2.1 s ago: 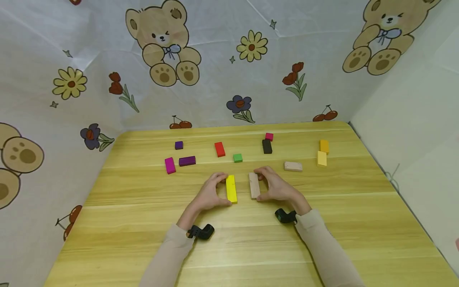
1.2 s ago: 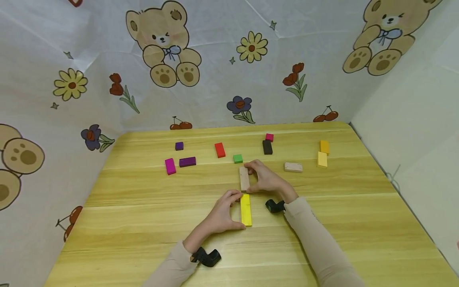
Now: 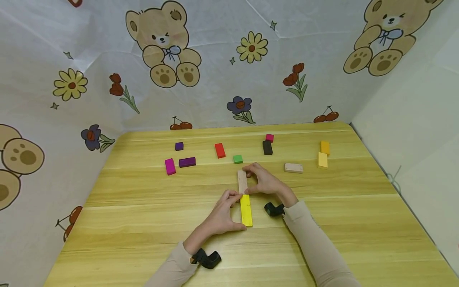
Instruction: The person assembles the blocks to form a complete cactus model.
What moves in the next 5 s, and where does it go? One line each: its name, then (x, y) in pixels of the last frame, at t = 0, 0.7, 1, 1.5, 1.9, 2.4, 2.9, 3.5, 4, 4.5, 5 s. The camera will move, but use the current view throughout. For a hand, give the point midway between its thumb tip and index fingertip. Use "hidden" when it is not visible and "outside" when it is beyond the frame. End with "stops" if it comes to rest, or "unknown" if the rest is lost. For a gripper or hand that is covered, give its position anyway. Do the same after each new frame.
left hand: (248, 211) (249, 195) stops
right hand: (246, 181) (253, 178) (259, 176) (254, 162) (245, 154) (243, 159) (245, 162) (246, 167) (246, 167) (255, 166) (291, 163)

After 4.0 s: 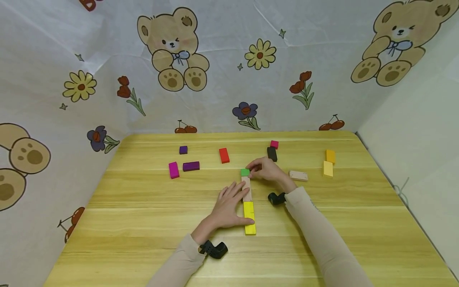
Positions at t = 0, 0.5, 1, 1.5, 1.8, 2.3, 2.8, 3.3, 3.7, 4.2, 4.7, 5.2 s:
shorter plain wooden block: (298, 175) (298, 175) (298, 175) (298, 175) (298, 175) (298, 175) (284, 177) (267, 180) (261, 182) stops
right hand: (251, 173) (260, 172) (296, 170) (306, 173) (307, 176) (306, 177) (293, 179) (275, 181) (269, 183) (268, 185) (267, 185) (287, 175)

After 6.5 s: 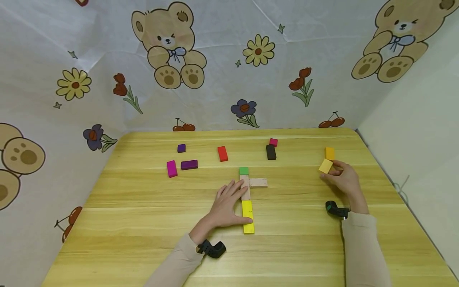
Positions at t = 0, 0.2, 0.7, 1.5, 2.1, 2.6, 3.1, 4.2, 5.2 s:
pale yellow block: (326, 167) (326, 167) (325, 167) (300, 163) (273, 165) (265, 168) stops
right hand: (332, 168) (332, 169) (332, 169) (307, 164) (280, 166) (271, 168) (270, 171) (275, 167) (276, 153)

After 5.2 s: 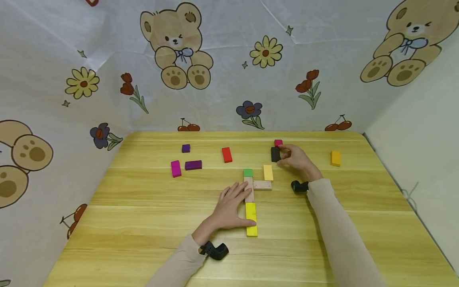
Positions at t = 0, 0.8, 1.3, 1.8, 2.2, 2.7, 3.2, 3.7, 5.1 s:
black block: (275, 154) (274, 155) (269, 156) stops
right hand: (281, 155) (281, 156) (275, 157) (275, 158) (274, 158) (276, 155) (270, 168) (270, 173) unknown

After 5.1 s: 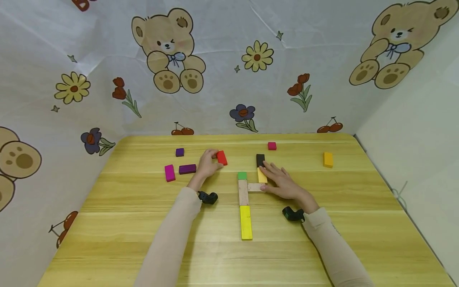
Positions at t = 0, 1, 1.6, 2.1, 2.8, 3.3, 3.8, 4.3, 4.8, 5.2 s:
red block: (222, 158) (241, 163) stops
left hand: (224, 157) (243, 161) (244, 164) (244, 164) (246, 170) (247, 198) (249, 203) unknown

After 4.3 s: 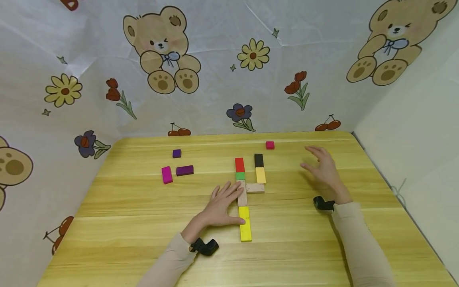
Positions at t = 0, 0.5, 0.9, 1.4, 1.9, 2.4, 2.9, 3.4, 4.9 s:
orange block: (327, 158) (327, 158) (326, 157) (324, 158) (318, 157) (286, 141) (251, 139) (240, 145) (237, 152)
right hand: (307, 156) (332, 151) (330, 154) (329, 158) (324, 156) (292, 141) (256, 140) (244, 145) (242, 150)

